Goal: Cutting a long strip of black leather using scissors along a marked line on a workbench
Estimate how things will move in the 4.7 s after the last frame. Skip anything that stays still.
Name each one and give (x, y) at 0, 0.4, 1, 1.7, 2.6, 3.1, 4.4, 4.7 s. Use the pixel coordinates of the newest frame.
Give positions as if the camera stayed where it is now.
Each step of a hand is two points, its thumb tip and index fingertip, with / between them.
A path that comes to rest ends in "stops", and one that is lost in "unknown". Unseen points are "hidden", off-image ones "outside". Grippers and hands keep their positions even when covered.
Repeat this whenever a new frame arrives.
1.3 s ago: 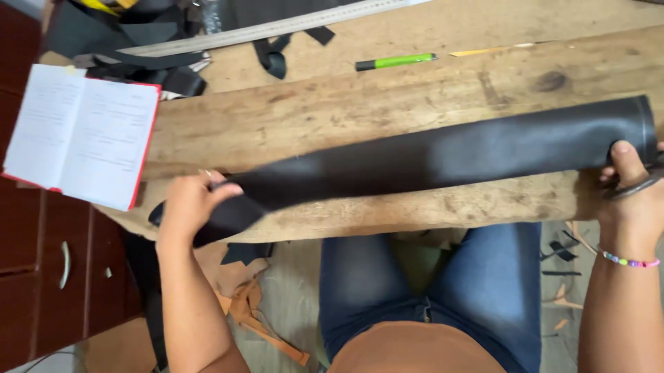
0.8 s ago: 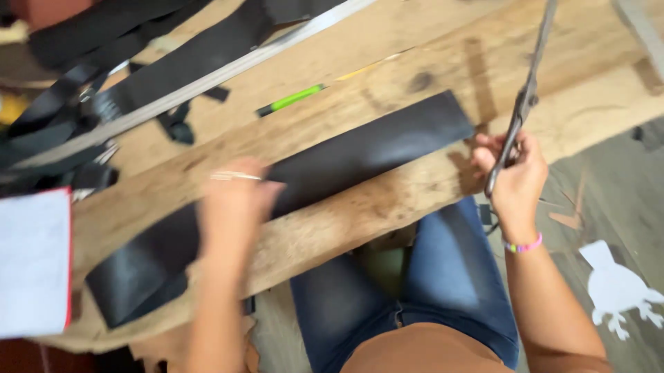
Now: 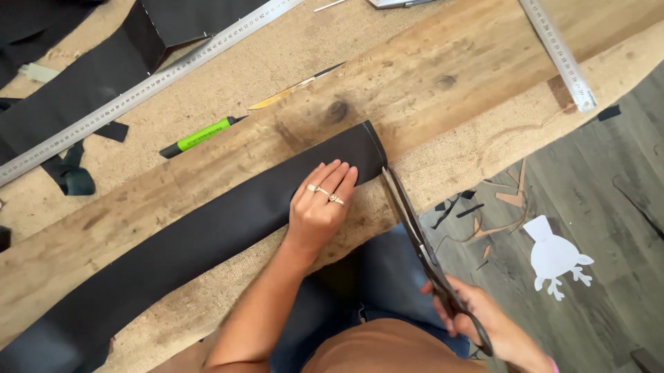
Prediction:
long black leather strip: (202, 238) (200, 233) (173, 247) (262, 225) stops
large metal scissors: (428, 259) (430, 247) (400, 207) (400, 200) stops
left hand: (353, 181)/(356, 174) (355, 181)/(360, 179) (361, 153)/(345, 126) (368, 163)/(348, 157) (367, 162)/(342, 157) stops
right hand: (467, 323)/(421, 297) (451, 303)/(422, 279) (411, 263)/(400, 249) (422, 259)/(398, 238) (422, 261)/(401, 240) (418, 262)/(404, 243) (424, 262)/(402, 239) (424, 260)/(403, 239)

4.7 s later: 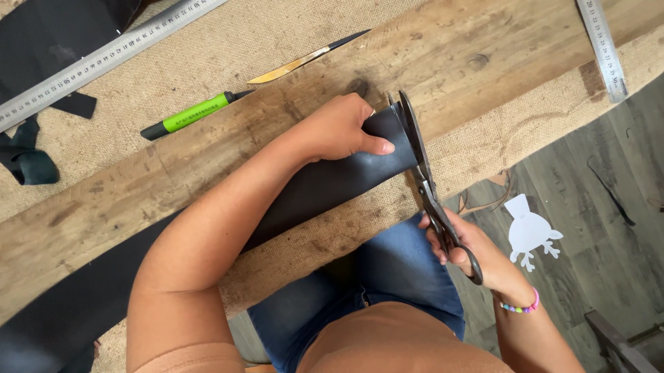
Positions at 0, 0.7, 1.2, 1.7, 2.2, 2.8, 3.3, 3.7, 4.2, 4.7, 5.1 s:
large metal scissors: (427, 190) (427, 191) (427, 190) (425, 180) (426, 180) (422, 171) (420, 173) (418, 165) (419, 166) (417, 159) (430, 144)
left hand: (388, 149)/(359, 142) (387, 148)/(358, 141) (393, 140)/(368, 135) (390, 138)/(381, 128) (393, 133)/(387, 127) (389, 130)/(385, 127) (388, 130)/(384, 127) (390, 131)/(385, 127) (383, 125)/(384, 125) stops
right hand: (459, 261)/(423, 232) (443, 258)/(429, 235) (434, 257)/(429, 235) (442, 249)/(422, 220) (429, 250)/(424, 225) (430, 239)/(417, 215) (424, 239)/(417, 219) (425, 229)/(413, 207) (422, 229)/(414, 209) (420, 219)/(409, 202) (424, 208)/(426, 190)

